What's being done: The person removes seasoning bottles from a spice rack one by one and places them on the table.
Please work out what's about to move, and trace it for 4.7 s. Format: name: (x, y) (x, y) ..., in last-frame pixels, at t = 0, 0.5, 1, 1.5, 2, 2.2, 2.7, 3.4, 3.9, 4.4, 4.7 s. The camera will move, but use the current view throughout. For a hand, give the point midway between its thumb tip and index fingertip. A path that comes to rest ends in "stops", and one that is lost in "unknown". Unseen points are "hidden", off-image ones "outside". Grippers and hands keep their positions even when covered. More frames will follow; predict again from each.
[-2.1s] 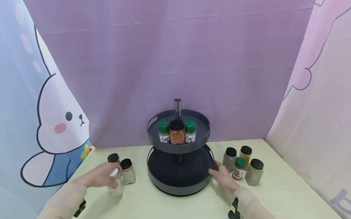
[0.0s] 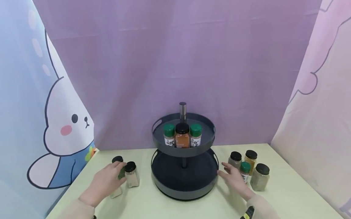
green-capped spice bottle: (195, 136) (195, 136) (195, 136) (195, 136) (195, 136) (195, 136) (196, 135) (196, 134) (196, 133) (198, 131) (202, 127)
left hand: (125, 171) (145, 139) (151, 130) stops
right hand: (219, 167) (216, 175) (216, 176) (213, 168) (214, 143) (209, 137) (194, 130) (191, 129) (191, 129) (194, 124) (198, 120)

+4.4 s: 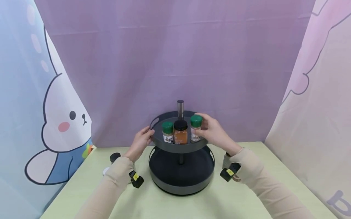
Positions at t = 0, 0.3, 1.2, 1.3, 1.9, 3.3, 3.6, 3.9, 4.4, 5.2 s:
green-capped spice bottle: (196, 128) (200, 124) (230, 147) (231, 151) (238, 169) (245, 181) (246, 181) (245, 182) stops
right hand: (192, 122) (196, 118) (227, 140) (228, 143) (235, 167) (243, 176) (243, 174) (244, 173) (242, 160) (217, 129)

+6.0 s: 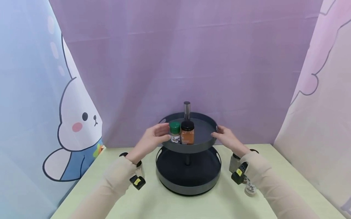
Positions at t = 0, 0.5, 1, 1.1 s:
left hand: (169, 129) (177, 132) (177, 132) unknown

